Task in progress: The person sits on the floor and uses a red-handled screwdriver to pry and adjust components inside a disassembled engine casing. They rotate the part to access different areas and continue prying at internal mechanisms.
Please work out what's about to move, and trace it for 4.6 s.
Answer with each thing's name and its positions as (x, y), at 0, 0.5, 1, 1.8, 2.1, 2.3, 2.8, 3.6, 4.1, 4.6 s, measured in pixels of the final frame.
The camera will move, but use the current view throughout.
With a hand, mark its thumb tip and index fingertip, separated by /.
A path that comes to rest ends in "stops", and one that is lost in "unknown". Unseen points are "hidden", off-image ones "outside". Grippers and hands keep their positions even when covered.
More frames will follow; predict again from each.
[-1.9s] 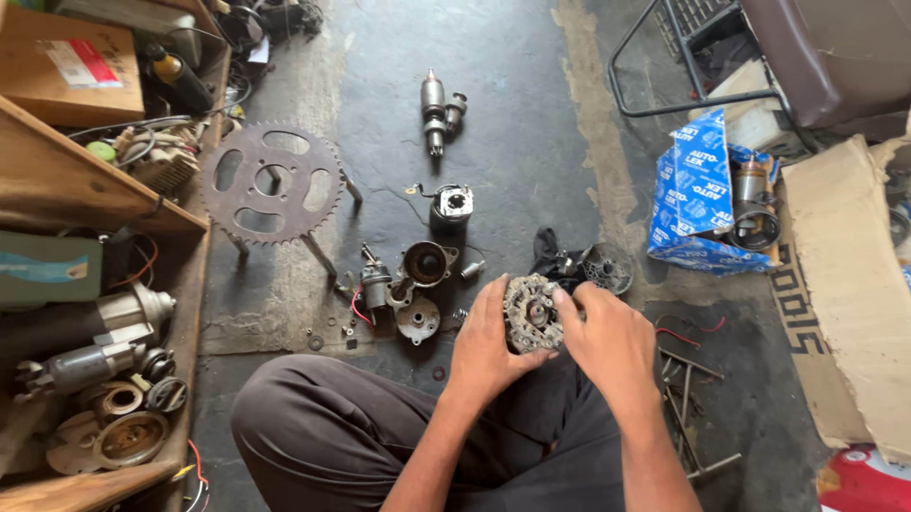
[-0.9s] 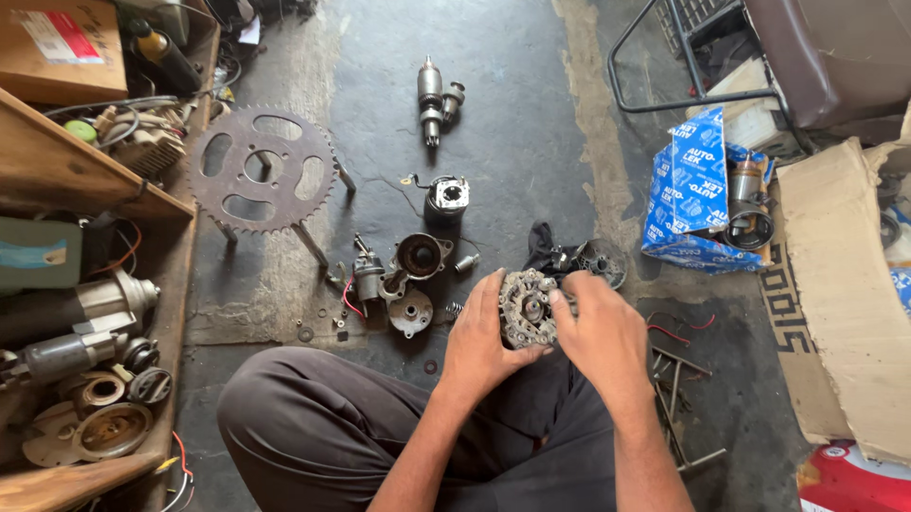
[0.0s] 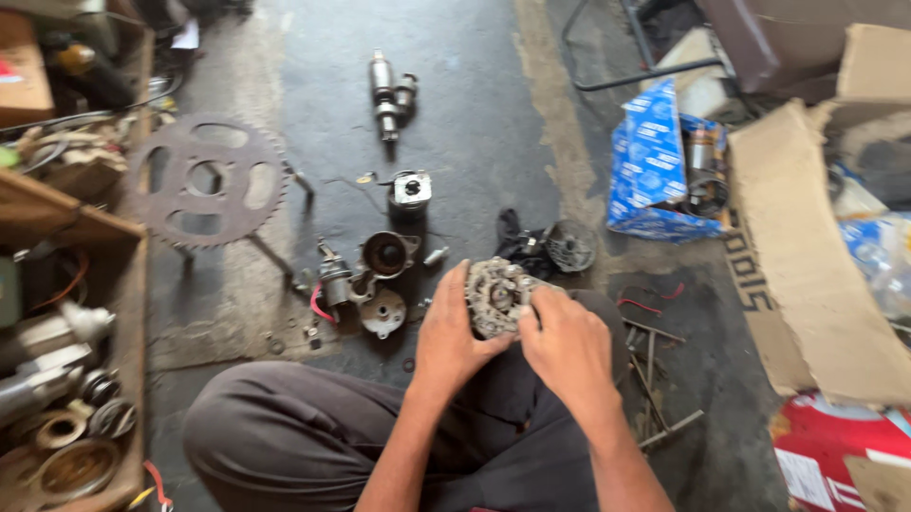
left hand: (512, 336)/(461, 261) (511, 335)/(460, 261) (516, 336)/(462, 260) (509, 335)/(459, 261) (511, 334)/(460, 261) (513, 334)/(462, 260) (515, 334)/(461, 260) (507, 339)/(472, 261) (467, 357)/(472, 253) (460, 336)/(474, 252)
right hand: (524, 303)/(538, 308) (521, 302)/(534, 304) (522, 273)/(539, 279) (518, 302)/(538, 304) (522, 305)/(536, 303) (524, 302)/(540, 303) (524, 298)/(540, 304) (515, 325)/(536, 305) (540, 310)/(551, 290) (537, 312)/(536, 302)

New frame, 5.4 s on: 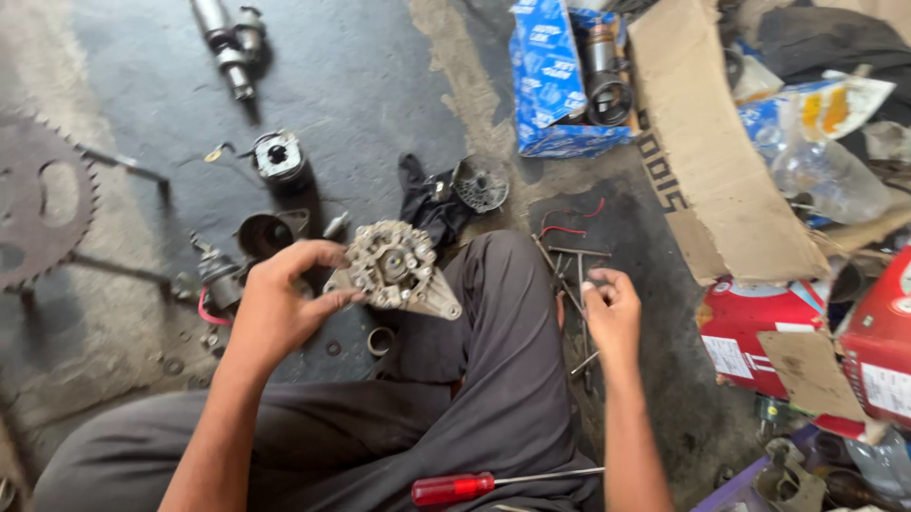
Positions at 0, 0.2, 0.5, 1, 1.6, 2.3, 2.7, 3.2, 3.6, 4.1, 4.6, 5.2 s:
round grey metal engine casing: (393, 267) (398, 265) (403, 264) (416, 258) (422, 254) (425, 256) (425, 258) (423, 259) (424, 260) (430, 269) stops
red-handled screwdriver: (498, 482) (498, 482) (498, 482) (482, 451) (464, 417) (571, 220) (575, 215) (552, 263) (476, 252) (469, 276) (524, 285) (482, 263)
left hand: (357, 295)/(341, 260) (358, 290)/(343, 270) (360, 290)/(351, 269) (415, 302)/(370, 246) (396, 280)/(385, 238) (398, 274)/(394, 241) (399, 278)/(392, 244) (396, 280)/(389, 246) (444, 302)/(377, 222) (444, 310)/(380, 228) (449, 311)/(383, 233) (446, 315)/(379, 236)
right hand: (579, 284)/(584, 274) (567, 302)/(572, 298) (461, 476)/(444, 441) (462, 499)/(443, 495) (489, 427)/(454, 410) (798, 241)/(688, 234) (796, 204)/(697, 220) (734, 260)/(665, 276) (636, 255)/(631, 256) (591, 312)/(639, 281) (593, 332)/(635, 299) (504, 267)/(581, 260)

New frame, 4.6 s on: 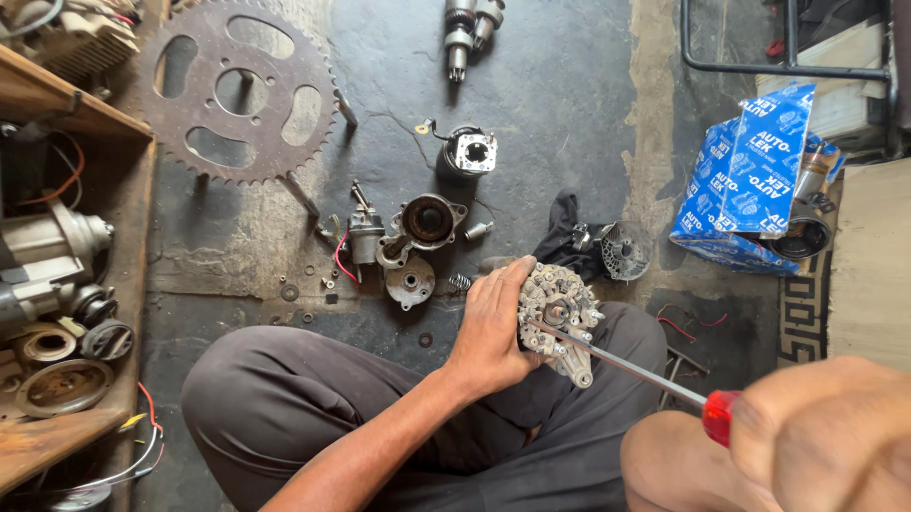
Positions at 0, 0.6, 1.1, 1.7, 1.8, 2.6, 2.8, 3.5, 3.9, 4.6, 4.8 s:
round grey metal engine casing: (555, 314) (550, 315) (537, 295) (545, 311) (544, 311) (542, 300) (534, 293) (549, 297) stops
red-handled screwdriver: (716, 410) (719, 390) (785, 390) (735, 426) (731, 422) (720, 431) (730, 353) (822, 355) (824, 349) (837, 353) (847, 349)
left hand: (548, 354)/(528, 259) (544, 356)/(522, 259) (531, 337)/(517, 236) (542, 351)/(522, 253) (542, 350)/(523, 254) (535, 338)/(520, 242) (534, 334)/(520, 231) (569, 317)/(571, 265) (572, 325)/(581, 272) stops
right hand: (780, 497)/(843, 488) (736, 400)/(819, 431) outside/(840, 457) outside outside (892, 503)/(776, 479) outside/(728, 371) outside/(888, 406) outside/(884, 388) outside outside

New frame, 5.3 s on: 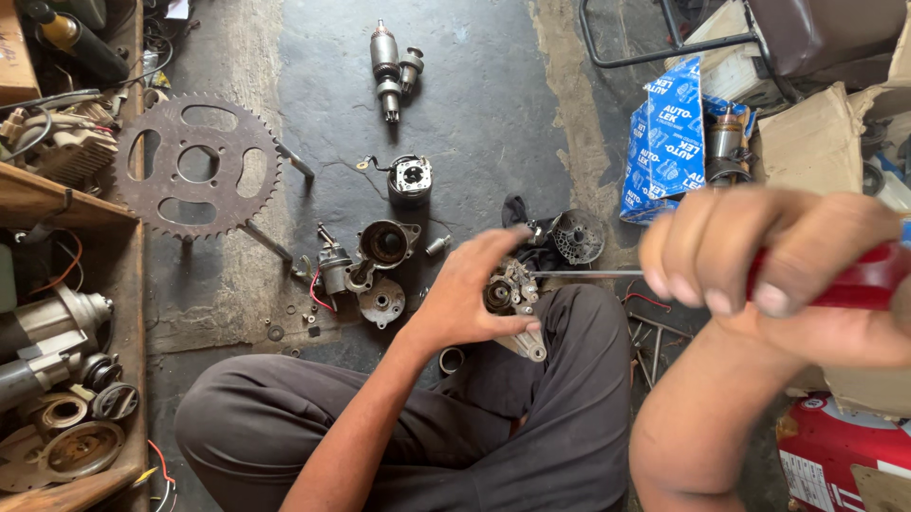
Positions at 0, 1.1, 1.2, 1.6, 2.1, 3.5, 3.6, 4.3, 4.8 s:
red-handled screwdriver: (719, 274) (679, 261) (653, 256) (685, 256) (665, 269) (712, 253) (739, 300) (666, 342) (628, 355)
left hand: (530, 326)/(518, 236) (506, 349)/(484, 259) (504, 345)/(483, 255) (505, 345)/(484, 255) (510, 342)/(485, 255) (514, 333)/(493, 244) (517, 335)/(494, 243) (529, 325)/(501, 246) (530, 340)/(502, 247)
right hand: (888, 287)/(779, 286) (752, 255)/(769, 277) (790, 218)/(739, 261) (771, 309)/(738, 311) (827, 225)/(720, 291) outside/(823, 252) outside/(878, 322) (873, 403)/(808, 370) (740, 451)/(762, 400)

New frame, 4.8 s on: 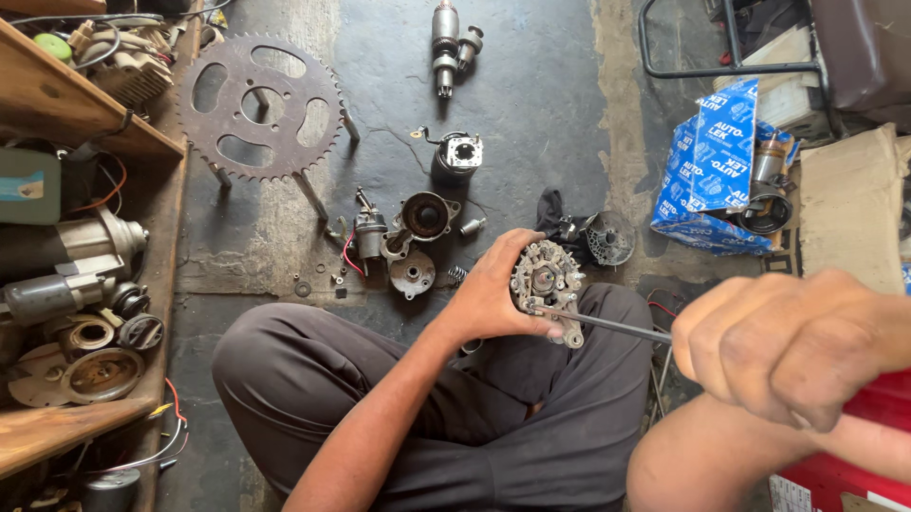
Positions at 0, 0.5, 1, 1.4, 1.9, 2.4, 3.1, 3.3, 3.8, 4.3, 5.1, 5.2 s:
red-handled screwdriver: (697, 344) (687, 348) (703, 359) (708, 355) (730, 265) (732, 270) (724, 219) (696, 219) (673, 224) (706, 240) (715, 212) (730, 213)
left hand: (555, 330)/(540, 236) (547, 330)/(539, 240) (547, 331)/(534, 244) (541, 323)/(531, 232) (552, 329)/(536, 238) (556, 333)/(538, 242) (541, 334)/(535, 241) (539, 330)/(532, 246) (535, 325)/(526, 246) stops
right hand: (819, 441)/(831, 400) (857, 446)/(855, 424) (853, 459)/(809, 421) outside/(777, 403) outside/(838, 297) outside/(857, 300) (905, 225)/(792, 269) (854, 222)/(772, 251) (794, 179)/(713, 236) (802, 255)/(736, 269) (892, 149)/(745, 218) outside/(769, 234)

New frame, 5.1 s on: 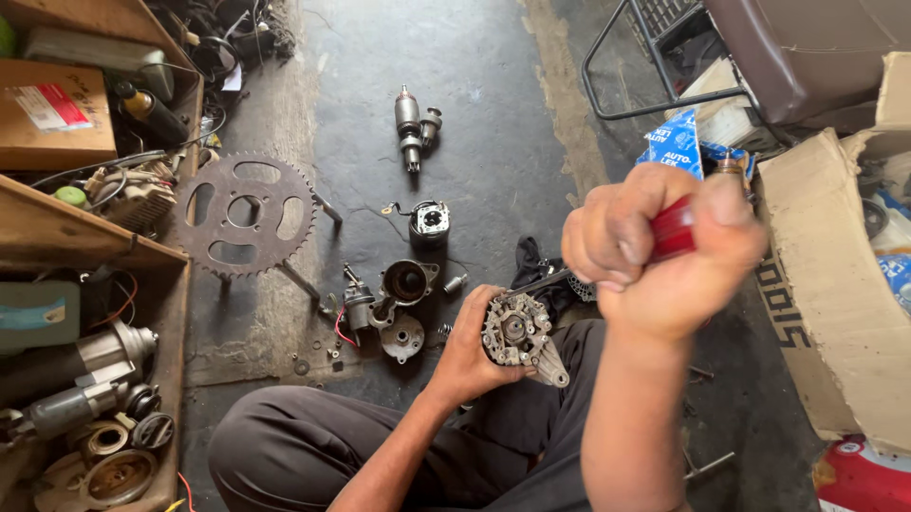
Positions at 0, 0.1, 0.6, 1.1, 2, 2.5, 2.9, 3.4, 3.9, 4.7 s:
red-handled screwdriver: (619, 253) (625, 254) (624, 259) (771, 361) (736, 395) (695, 376) (677, 382) (656, 393) (708, 367) (671, 358)
left hand: (531, 372)/(505, 290) (532, 370)/(506, 288) (531, 372)/(505, 288) (528, 369)/(506, 279) (525, 371)/(503, 284) (526, 373)/(504, 284) (526, 375)/(505, 289) (528, 374)/(508, 296) (518, 365)/(492, 276) (529, 367)/(494, 281)
right hand: (739, 183)/(650, 254) (754, 206)/(670, 266) (767, 186)/(664, 273) outside/(891, 402) outside/(807, 432) outside/(729, 371) (833, 450)/(771, 437) (782, 386)/(708, 419) outside/(748, 385) (910, 404)/(698, 384)

